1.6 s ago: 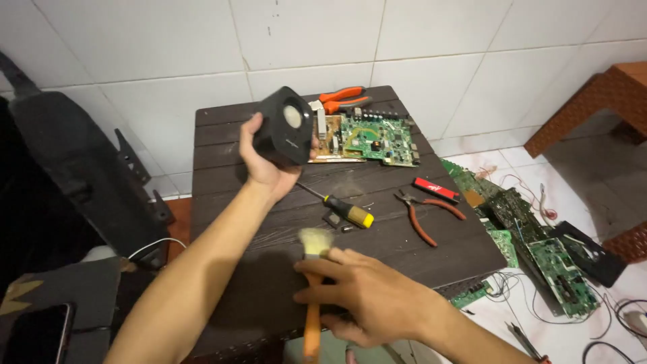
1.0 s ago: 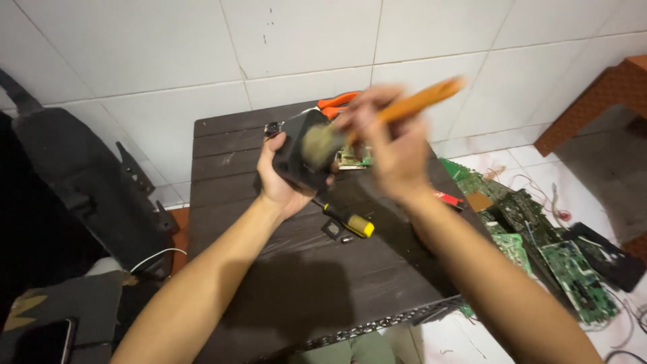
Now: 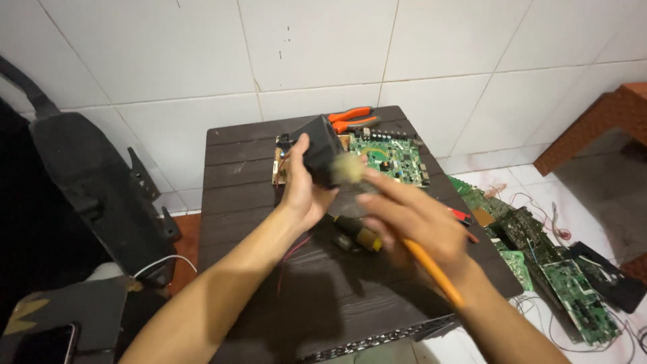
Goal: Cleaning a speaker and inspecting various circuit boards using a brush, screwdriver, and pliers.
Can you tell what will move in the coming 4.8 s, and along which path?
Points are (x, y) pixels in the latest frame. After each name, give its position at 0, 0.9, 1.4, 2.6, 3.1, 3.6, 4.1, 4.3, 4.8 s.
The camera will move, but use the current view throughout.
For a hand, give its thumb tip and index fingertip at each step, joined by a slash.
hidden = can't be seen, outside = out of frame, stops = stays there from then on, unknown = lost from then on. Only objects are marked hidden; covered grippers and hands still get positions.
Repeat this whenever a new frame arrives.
small black speaker: (320, 150) (362, 165) (360, 153) (368, 176) (382, 189) (368, 177) (352, 154) (342, 149) (314, 147)
orange-handled brush: (396, 229) (418, 219) (416, 197) (459, 200) (466, 161) (448, 153) (429, 181) (406, 212) (449, 106)
left hand: (301, 126)/(340, 140) (387, 191)/(358, 129) (364, 178)/(362, 124) (368, 222)/(358, 148) (376, 222)/(372, 161) (370, 188)/(359, 163) (363, 181)/(341, 127) (362, 182)/(330, 120) (302, 148)/(301, 127)
right hand: (367, 215)/(360, 202) (393, 200)/(381, 184) (389, 183)/(384, 182) (415, 191)/(407, 189) (435, 153)/(420, 147) (433, 143)/(422, 138) (421, 152)/(390, 157) (383, 214)/(362, 206) (424, 98)/(420, 123)

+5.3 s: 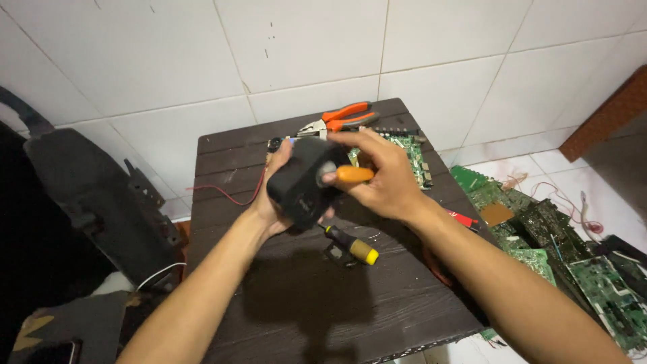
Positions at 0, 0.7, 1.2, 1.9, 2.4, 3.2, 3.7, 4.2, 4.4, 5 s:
small black speaker: (306, 182) (312, 192) (320, 174) (297, 185) (296, 185) (302, 195) (291, 195) (313, 153) (315, 154) (308, 159)
orange-handled brush: (356, 174) (345, 211) (348, 195) (403, 195) (347, 220) (380, 172) (341, 207) (356, 179) (358, 181) (356, 195)
left hand: (278, 134)/(330, 163) (262, 141)/(330, 164) (264, 156)/(310, 127) (260, 150)/(294, 142) (261, 149)/(300, 143) (261, 150)/(307, 145) (246, 144)/(298, 140) (327, 178)/(301, 122) (339, 180)/(305, 131) (349, 191)/(296, 128)
right hand: (324, 178)/(329, 134) (332, 213)/(324, 156) (308, 216)/(336, 152) (399, 200)/(357, 174) (325, 210)/(313, 211) (355, 157)/(352, 161) (318, 236)/(317, 176) (330, 200)/(335, 144) (333, 203)/(336, 145) (327, 202)/(343, 145)

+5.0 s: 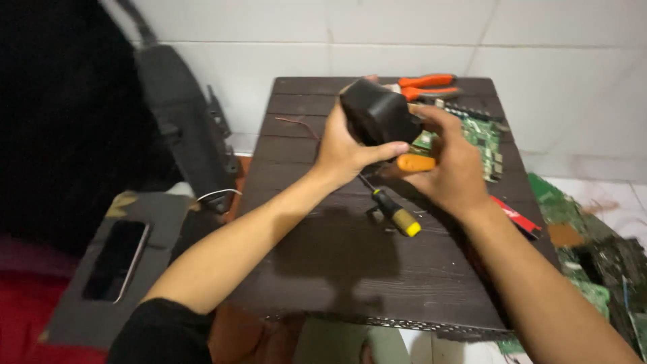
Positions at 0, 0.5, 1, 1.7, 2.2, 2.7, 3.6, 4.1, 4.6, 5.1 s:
small black speaker: (379, 116) (307, 82) (172, 157) (151, 196) (166, 204) stops
orange-handled brush: (419, 163) (426, 166) (415, 166) (413, 167) (417, 166) (437, 146) (449, 150) (494, 118) (513, 108) (537, 118)
green circuit board with a row of jacks: (473, 140) (473, 140) (473, 140) (473, 140) (473, 140) (473, 140) (438, 145) (449, 156) (448, 135) (442, 121)
tan circuit board: (400, 112) (400, 112) (400, 112) (400, 112) (400, 112) (393, 134) (366, 137) (371, 143) (361, 140) (361, 140)
left hand: (414, 155)/(376, 80) (350, 131)/(303, 37) (189, 174)/(144, 149) (169, 217)/(121, 181) (105, 169)/(36, 146) (391, 124)/(394, 107) (400, 166)/(398, 147) (443, 188)/(417, 119) (420, 165)/(430, 106) (421, 127)/(423, 108)
right hand: (386, 164)/(420, 107) (405, 153)/(447, 102) (401, 158)/(423, 107) (398, 158)/(417, 109) (402, 156)/(420, 109) (437, 149)/(442, 142) (436, 161)/(444, 152) (484, 130)/(488, 121) (500, 102)/(507, 88) (529, 96)/(549, 73)

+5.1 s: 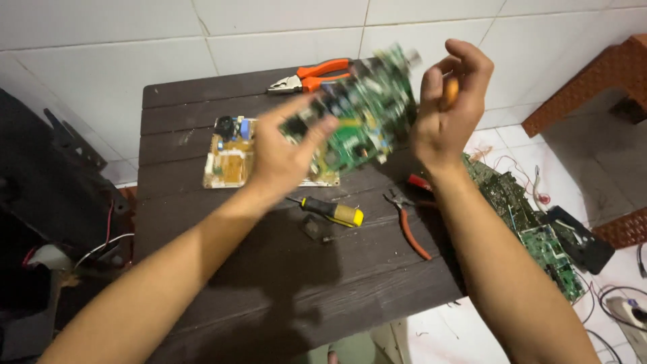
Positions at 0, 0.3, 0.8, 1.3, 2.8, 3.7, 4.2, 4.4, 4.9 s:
orange-handled brush: (448, 93) (407, 80) hidden hidden hidden hidden hidden hidden hidden
green circuit board with a row of jacks: (356, 113) (310, 92) (315, 111) (328, 102) (326, 84) (338, 82) stops
left hand: (334, 123)/(330, 99) (268, 86)/(254, 96) (291, 93)/(282, 107) (305, 101)/(301, 107) (327, 139)/(329, 126) (323, 137)/(321, 123) (321, 136)/(317, 122) stops
right hand: (435, 70)/(451, 43) (396, 86)/(411, 68) (400, 75)/(377, 81) (354, 109)/(362, 96) (340, 128)/(340, 109) (340, 129)/(335, 97) (336, 125)/(343, 77) (329, 120)/(384, 44) (329, 121)/(400, 40)

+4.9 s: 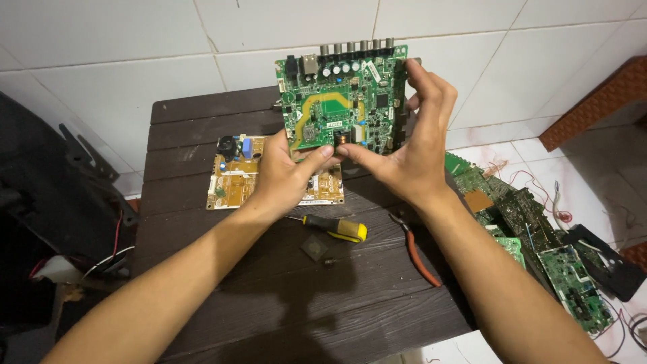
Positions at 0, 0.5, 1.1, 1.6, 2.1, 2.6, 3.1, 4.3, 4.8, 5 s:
green circuit board with a row of jacks: (342, 99) (336, 99) (349, 111) (351, 117) (347, 125) (347, 128) (335, 133) (341, 106) (340, 103) (338, 100)
left hand: (327, 151)/(326, 138) (322, 147)/(322, 131) (328, 153)/(331, 143) (328, 156)/(332, 147) (315, 155)/(318, 120) (287, 121)/(296, 92) (285, 127)/(284, 73) (308, 136)/(284, 67) (307, 130)/(284, 68) (306, 128)/(283, 67)
right hand: (337, 139)/(412, 60) (407, 103)/(394, 86) (417, 98)/(402, 98) (436, 94)/(421, 81) (434, 90)/(416, 107) (423, 96)/(412, 128) (417, 108)/(403, 129) (405, 107)/(408, 100) (404, 102)/(408, 90) (402, 100)/(409, 88)

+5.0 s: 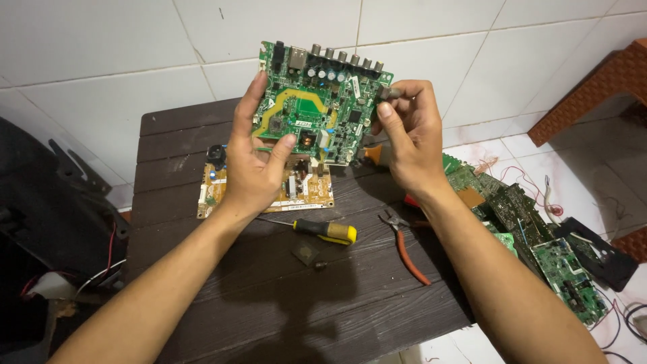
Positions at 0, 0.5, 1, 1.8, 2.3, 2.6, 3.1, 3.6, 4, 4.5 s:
green circuit board with a row of jacks: (319, 104) (318, 104) (317, 105) (317, 126) (309, 141) (308, 142) (308, 142) stops
left hand: (290, 133)/(263, 74) (288, 131)/(259, 73) (284, 128)/(254, 68) (270, 131)/(270, 92) (262, 142)/(279, 94) (264, 143)/(280, 86) (262, 143)/(280, 87) (263, 143)/(280, 87) (263, 144)/(281, 86) (259, 141)/(265, 87)
right hand: (382, 101)/(388, 90) (379, 102)/(389, 90) (376, 103)/(384, 90) (386, 103)/(392, 90) (369, 125)/(372, 113) (372, 125)/(375, 115) (371, 126)/(376, 115) (369, 126)/(374, 114) (370, 127)/(373, 114) (366, 125)/(369, 110)

